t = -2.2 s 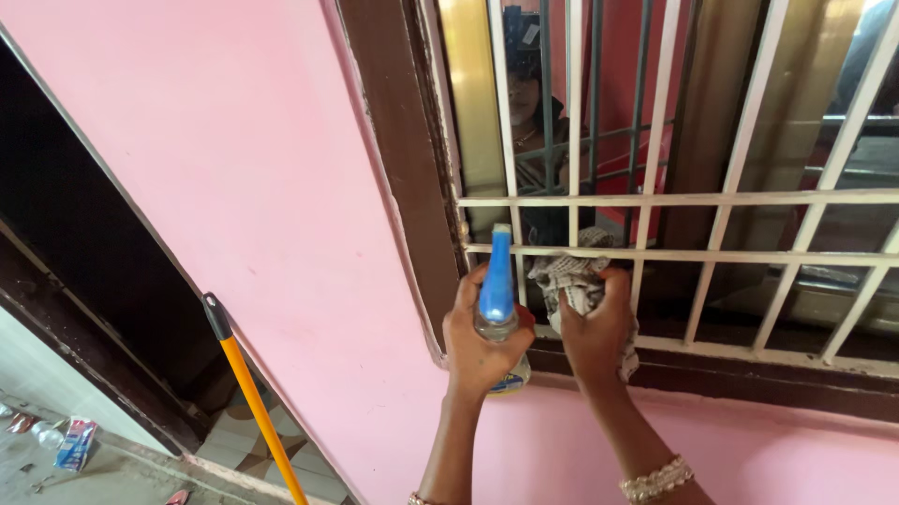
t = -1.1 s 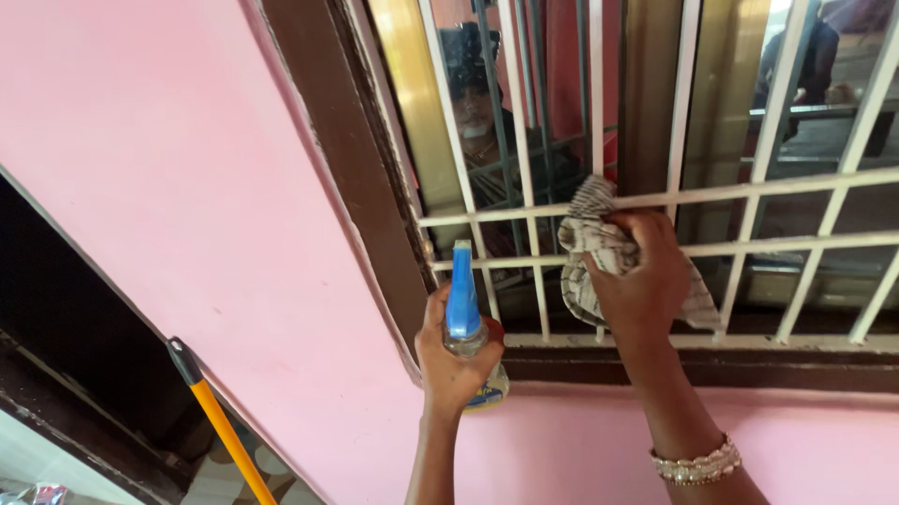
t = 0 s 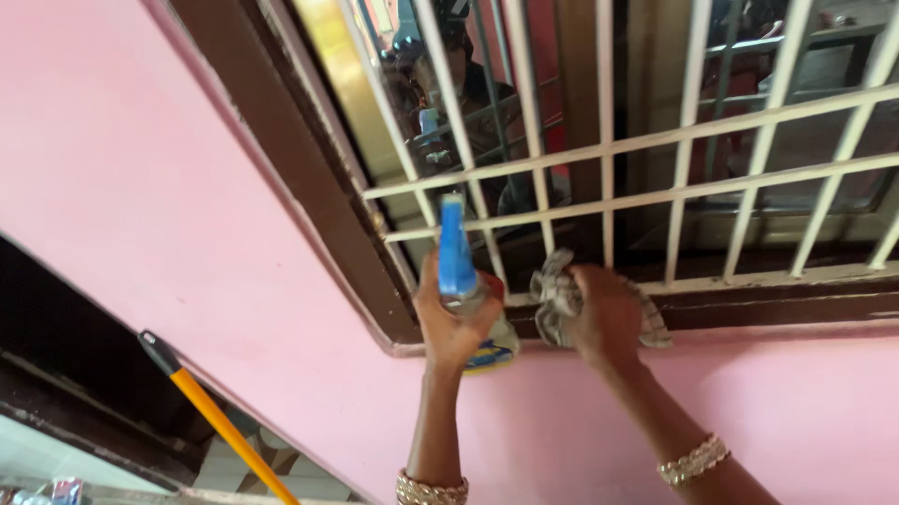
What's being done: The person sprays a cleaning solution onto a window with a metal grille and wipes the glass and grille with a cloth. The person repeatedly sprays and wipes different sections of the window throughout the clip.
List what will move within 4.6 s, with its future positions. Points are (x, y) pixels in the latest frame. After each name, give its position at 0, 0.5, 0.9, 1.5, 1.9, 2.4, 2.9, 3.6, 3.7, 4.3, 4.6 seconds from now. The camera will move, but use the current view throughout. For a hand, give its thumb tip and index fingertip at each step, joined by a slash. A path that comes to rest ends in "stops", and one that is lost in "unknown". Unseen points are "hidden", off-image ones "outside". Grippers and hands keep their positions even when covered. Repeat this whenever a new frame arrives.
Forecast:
clear spray bottle with blue nozzle: (461, 288) (531, 291) (539, 293) (537, 306) (551, 310) (562, 297) (552, 300) (542, 297) (543, 297) (572, 305) (571, 289)
grey checked cloth: (570, 300) (609, 260) (596, 293) (591, 205) (610, 226) (689, 184) (674, 195) (649, 226) (644, 235) (618, 265) (623, 282)
left hand: (491, 288)/(466, 245) (570, 291)/(540, 239) (571, 299)/(544, 242) (572, 310)/(539, 254) (585, 313)/(550, 252) (594, 301)/(561, 243) (583, 303)/(550, 247) (574, 298)/(536, 245) (575, 296)/(539, 245) (611, 305)/(573, 254) (610, 287)/(571, 237)
right hand: (559, 302)/(570, 268) (591, 269)/(619, 218) (582, 305)/(607, 251) (557, 221)/(557, 191) (579, 241)/(570, 220) (661, 194)/(663, 156) (638, 207)/(636, 182) (625, 245)/(613, 206) (615, 255)/(605, 227) (606, 277)/(603, 239) (608, 300)/(603, 264)

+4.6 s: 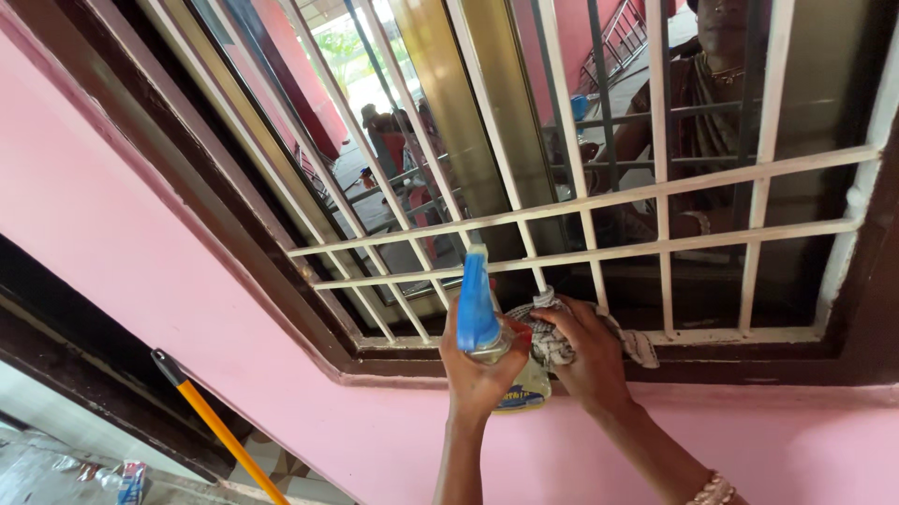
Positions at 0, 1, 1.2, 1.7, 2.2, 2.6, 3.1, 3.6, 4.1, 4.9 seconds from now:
clear spray bottle with blue nozzle: (483, 338) (476, 346) (475, 345) (474, 347) (474, 342) (480, 339) (552, 329) (554, 337) (537, 320) (591, 337)
grey checked cloth: (559, 330) (593, 252) (584, 255) (576, 301) (578, 325) (598, 347) (658, 205) (660, 254) (670, 266) (686, 332)
left hand: (522, 340)/(490, 286) (512, 346)/(479, 294) (510, 344)/(479, 294) (509, 347)/(478, 303) (510, 344)/(479, 299) (518, 342)/(485, 295) (599, 340)/(565, 274) (601, 342)/(568, 284) (584, 331)/(548, 268) (639, 349)/(603, 282)
right hand: (547, 346)/(537, 311) (544, 258)/(548, 240) (559, 272)/(548, 218) (550, 314)/(551, 287) (586, 340)/(578, 279) (599, 362)/(606, 309) (620, 227)/(615, 166) (637, 286)/(626, 221) (645, 291)/(616, 245) (676, 354)/(687, 310)

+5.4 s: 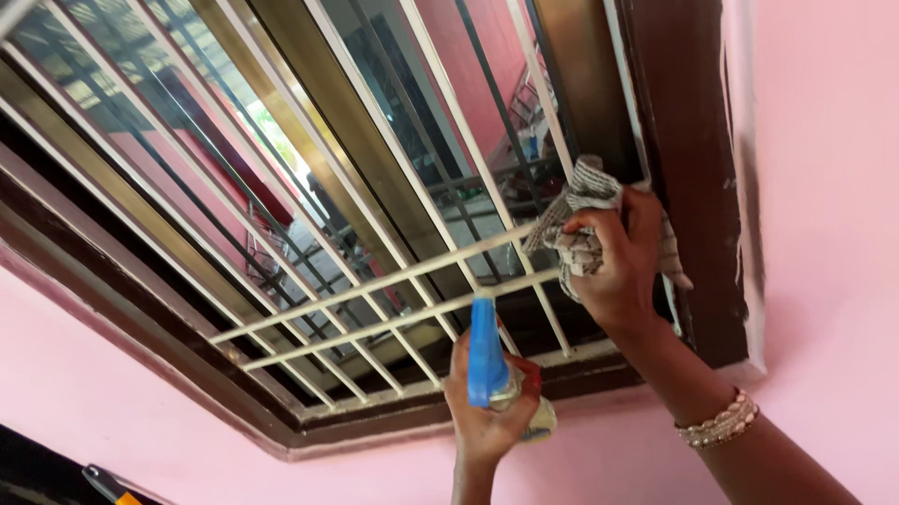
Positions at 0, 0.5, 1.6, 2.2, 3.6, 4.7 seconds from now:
clear spray bottle with blue nozzle: (493, 379) (505, 383) (508, 375) (493, 382) (480, 401) (365, 411)
grey checked cloth: (590, 229) (620, 300) (662, 276) (621, 295) (536, 315) (479, 305)
left hand: (531, 379)/(493, 318) (545, 385)/(505, 325) (548, 378)/(504, 319) (532, 383)/(486, 325) (522, 402)/(477, 348) (409, 403)/(358, 368)
right hand: (568, 239)/(574, 220) (613, 310)/(623, 283) (662, 307)/(680, 256) (594, 321)/(588, 307) (556, 341)/(528, 291) (463, 312)/(459, 294)

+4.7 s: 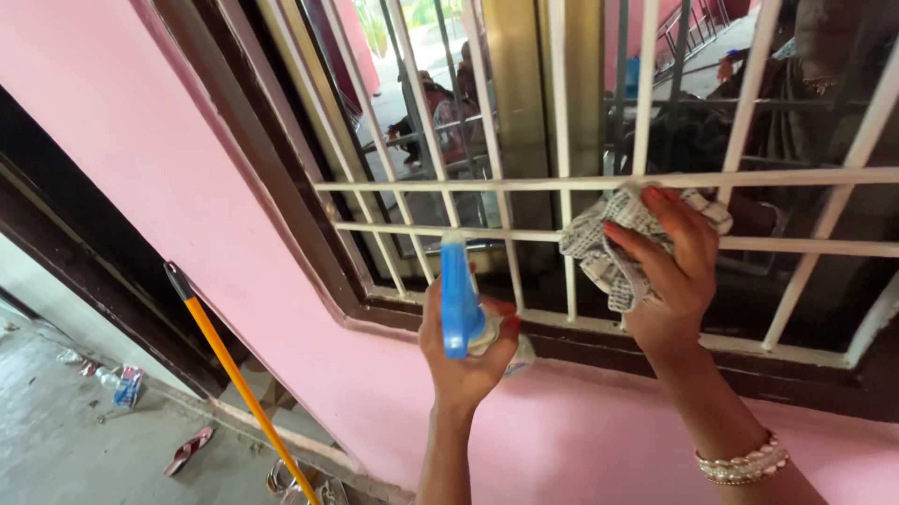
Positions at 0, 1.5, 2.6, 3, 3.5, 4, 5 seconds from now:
clear spray bottle with blue nozzle: (464, 316) (511, 349) (463, 350) (456, 355) (423, 318) (423, 309) (400, 331)
grey checked cloth: (629, 241) (620, 329) (550, 278) (532, 303) (498, 245) (508, 285) (438, 246)
left hand: (512, 322)/(469, 269) (556, 364)/(514, 294) (502, 364)/(461, 298) (489, 375)/(462, 310) (454, 330)/(423, 277) (455, 324)/(422, 270) (437, 339)/(398, 289)
right hand: (601, 243)/(612, 221) (604, 359)/(615, 316) (539, 299)/(536, 276) (515, 331)/(535, 282) (503, 260)/(480, 232) (496, 312)/(495, 289) (438, 287)/(408, 243)

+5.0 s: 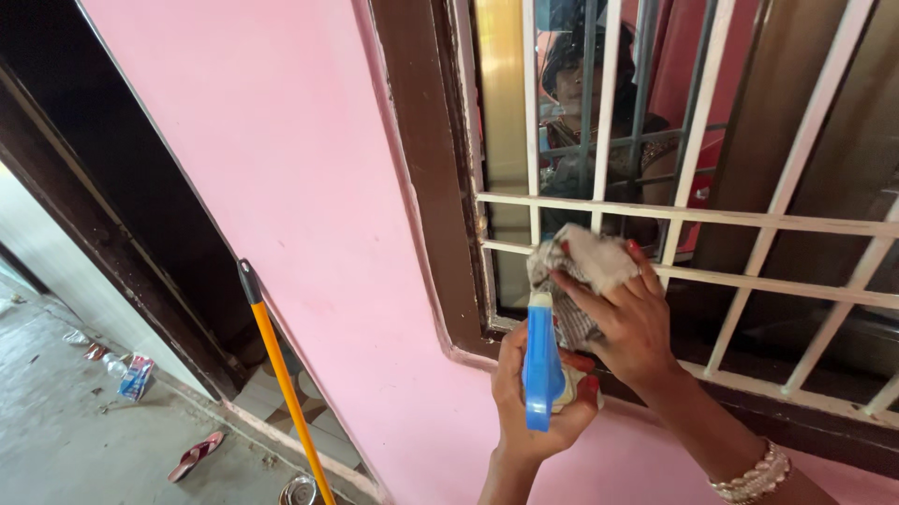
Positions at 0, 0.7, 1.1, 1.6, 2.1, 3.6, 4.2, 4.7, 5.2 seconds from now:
clear spray bottle with blue nozzle: (544, 372) (533, 375) (495, 323) (502, 321) (501, 329) (499, 336) (497, 329) (521, 326) (527, 311)
grey checked cloth: (583, 276) (589, 317) (541, 265) (560, 322) (561, 272) (539, 294) (560, 325) (529, 207) (582, 266)
left hand: (590, 386)/(544, 322) (578, 390)/(530, 323) (537, 333)/(492, 281) (543, 330)/(497, 281) (537, 338)/(496, 289) (539, 344)/(496, 295) (534, 341)/(492, 289) (549, 345)/(503, 295) (559, 334)/(512, 286)
right hand: (570, 322)/(554, 270) (573, 337)/(572, 280) (528, 309)/(514, 252) (561, 355)/(540, 324) (559, 300)/(548, 254) (526, 321)/(531, 270) (551, 350)/(542, 302) (541, 230)/(500, 200) (588, 298)/(550, 257)

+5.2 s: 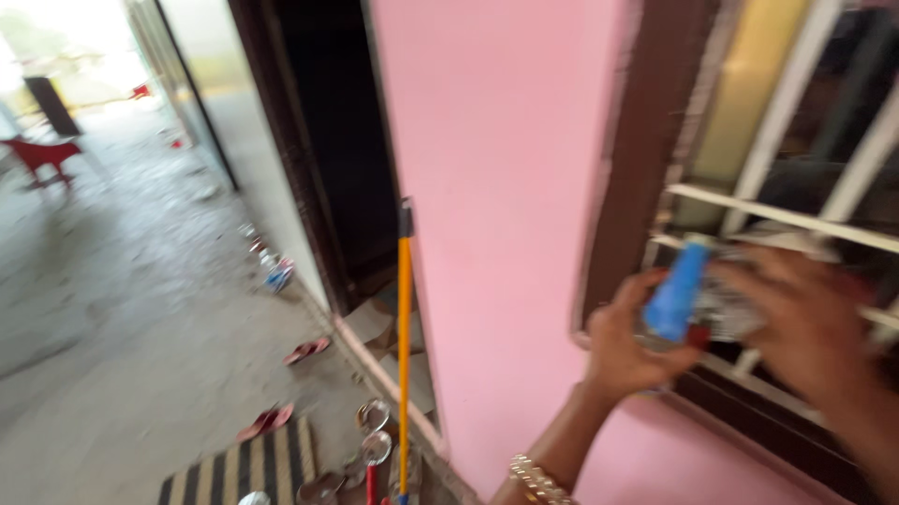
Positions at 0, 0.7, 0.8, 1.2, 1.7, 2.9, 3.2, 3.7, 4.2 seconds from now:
clear spray bottle with blue nozzle: (673, 306) (682, 327) (681, 320) (664, 332) (669, 337) (838, 387) (822, 368) (867, 388) outside
grey checked cloth: (751, 283) (844, 337) (885, 348) (798, 273) outside outside outside outside outside
left hand: (702, 340)/(665, 277) (715, 340)/(687, 277) (714, 342)/(684, 279) (695, 355)/(677, 288) (706, 367)/(693, 294) (898, 425)/(892, 346) (889, 420)/(890, 332) outside outside
right hand: (744, 319)/(717, 263) (881, 384)/(818, 319) outside/(859, 322) (770, 289)/(772, 239) outside outside outside outside outside

